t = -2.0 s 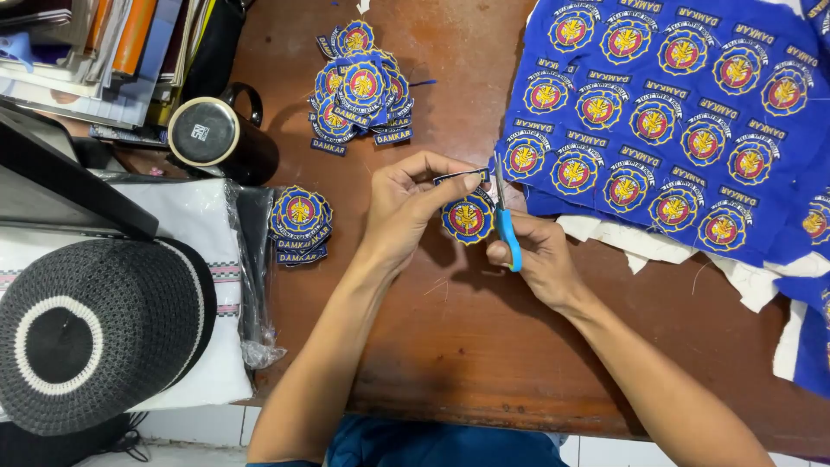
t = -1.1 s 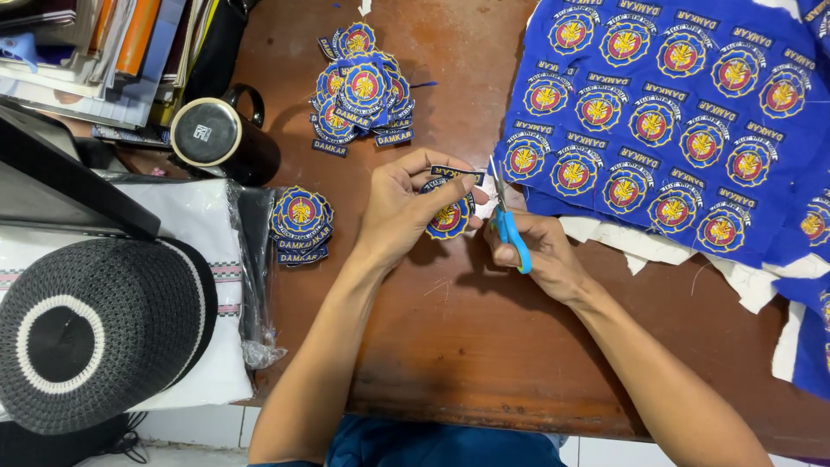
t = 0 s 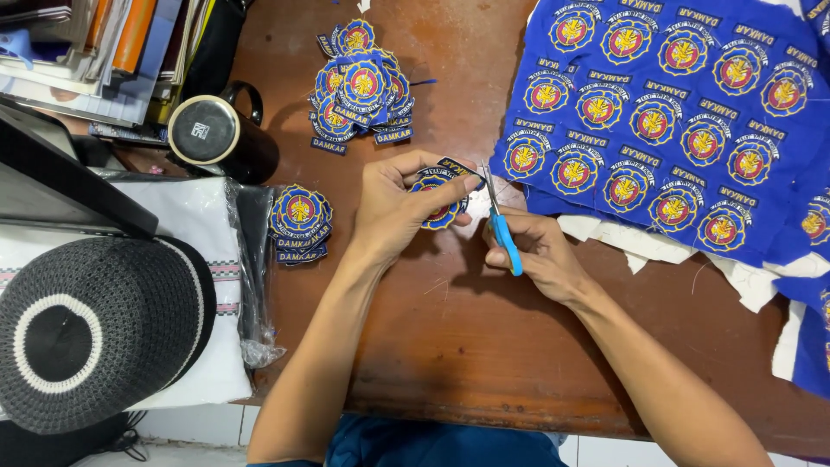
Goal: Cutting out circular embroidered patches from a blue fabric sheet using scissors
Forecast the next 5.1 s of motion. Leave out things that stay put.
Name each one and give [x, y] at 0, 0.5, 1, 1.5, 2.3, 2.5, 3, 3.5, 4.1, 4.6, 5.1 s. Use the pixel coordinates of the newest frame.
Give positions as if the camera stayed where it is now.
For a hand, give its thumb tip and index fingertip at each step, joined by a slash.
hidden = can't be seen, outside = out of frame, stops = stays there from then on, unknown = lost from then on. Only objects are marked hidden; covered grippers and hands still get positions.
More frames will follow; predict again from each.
round embroidered DAMKAR patch: [440, 195] [442, 195] [435, 185] [430, 173] [451, 189] [451, 191] [450, 190] [449, 191] [448, 190] [430, 170] [437, 169]
left hand: [475, 184]/[466, 168] [478, 184]/[468, 172] [474, 173]/[469, 158] [468, 177]/[453, 149] [486, 180]/[463, 171] [487, 180]/[466, 171] [485, 178]/[462, 171] [482, 181]/[459, 172] [481, 180]/[458, 171] [470, 171]/[451, 159] [478, 175]/[459, 164]

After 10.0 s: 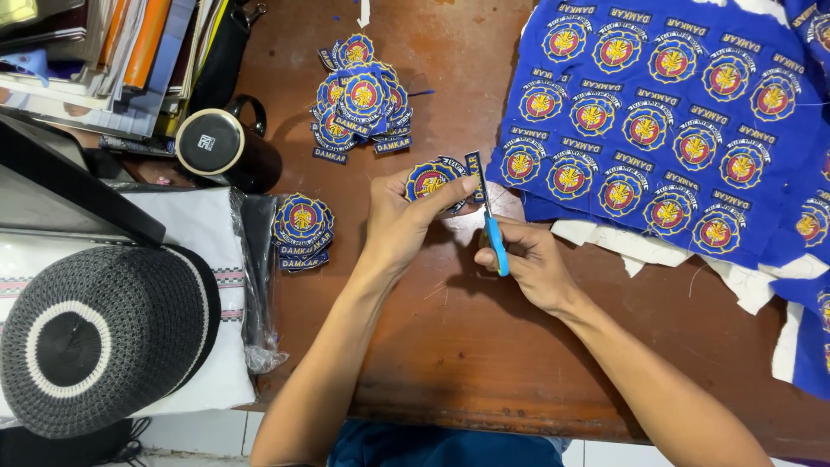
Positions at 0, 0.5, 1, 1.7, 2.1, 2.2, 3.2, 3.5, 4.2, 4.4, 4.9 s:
round embroidered DAMKAR patch: [440, 183] [438, 185] [440, 186] [440, 186] [443, 188] [443, 189] [440, 191] [443, 193] [448, 198] stops

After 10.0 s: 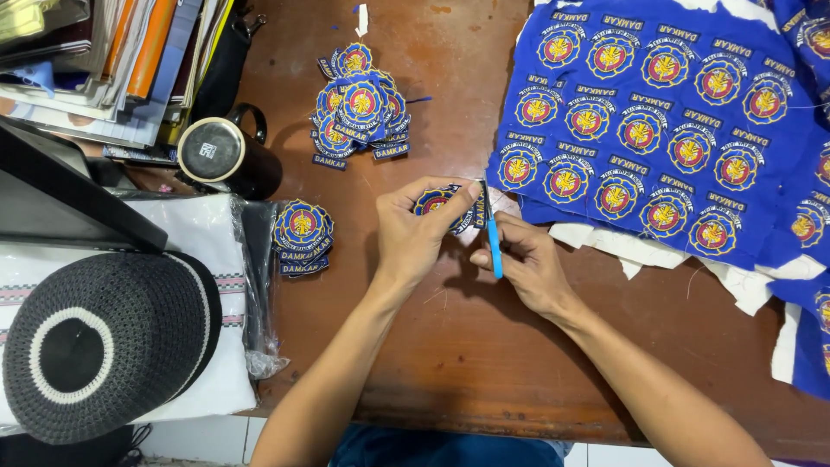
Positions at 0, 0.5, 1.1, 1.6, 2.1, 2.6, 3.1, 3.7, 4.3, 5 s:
blue-handled scissors: [492, 223] [499, 213] [511, 199] [490, 221] [487, 223] [487, 222] [487, 221] [488, 219] [494, 215] [492, 226]
round embroidered DAMKAR patch: [445, 206] [441, 204] [431, 174] [438, 160] [438, 156] [438, 157] [437, 157] [434, 155] [432, 148] [461, 145]
left hand: [480, 189]/[471, 181] [475, 185]/[465, 177] [461, 190]/[443, 151] [465, 177]/[455, 167] [473, 187]/[455, 164] [469, 187]/[450, 156] [472, 188]/[450, 156] [469, 189]/[447, 158] [459, 174]/[450, 166] [445, 174]/[437, 152]
right hand: [469, 254]/[487, 265] [477, 240]/[492, 262] [487, 222]/[500, 244] [481, 249]/[487, 259] [478, 255]/[488, 259] [477, 254]/[485, 263] [474, 255]/[496, 270] [476, 252]/[496, 269] [483, 243]/[500, 259] [488, 262]/[499, 269]

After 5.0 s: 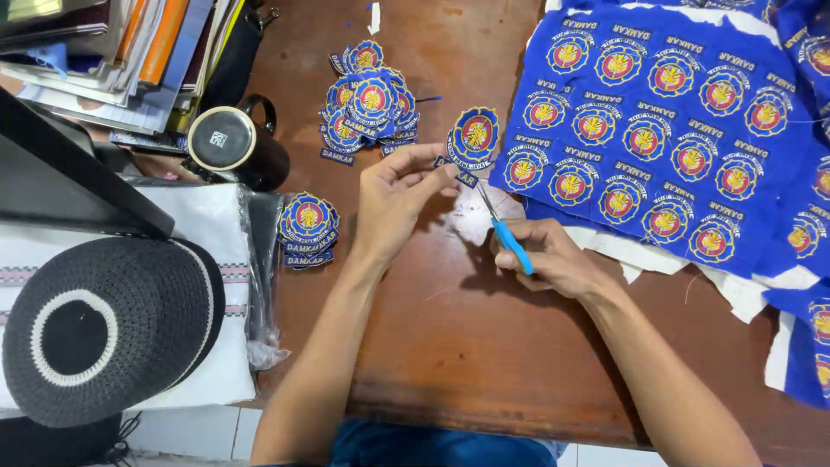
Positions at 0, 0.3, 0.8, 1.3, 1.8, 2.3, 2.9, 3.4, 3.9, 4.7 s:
blue-handled scissors: [498, 224] [497, 233] [496, 231] [495, 227] [491, 226] [499, 222] [490, 224] [525, 213] [504, 229] [499, 225]
round embroidered DAMKAR patch: [472, 143] [485, 150] [494, 164] [489, 156] [479, 147] [477, 143] [467, 142] [462, 174] [468, 219] [461, 216]
left hand: [455, 171]/[448, 150] [466, 171]/[461, 151] [469, 176]/[471, 157] [461, 172]/[465, 153] [449, 161]/[451, 142] [448, 159]/[448, 138] [444, 159]/[436, 130] [455, 167]/[453, 153] [467, 189]/[471, 194] [462, 186]/[464, 187]
right hand: [494, 260]/[503, 267] [492, 268]/[506, 273] [492, 268]/[510, 277] [490, 262]/[514, 273] [481, 260]/[510, 274] [492, 253]/[510, 267] [481, 260]/[508, 275] [507, 244]/[528, 259] [497, 266]/[521, 274] [488, 262]/[519, 273]

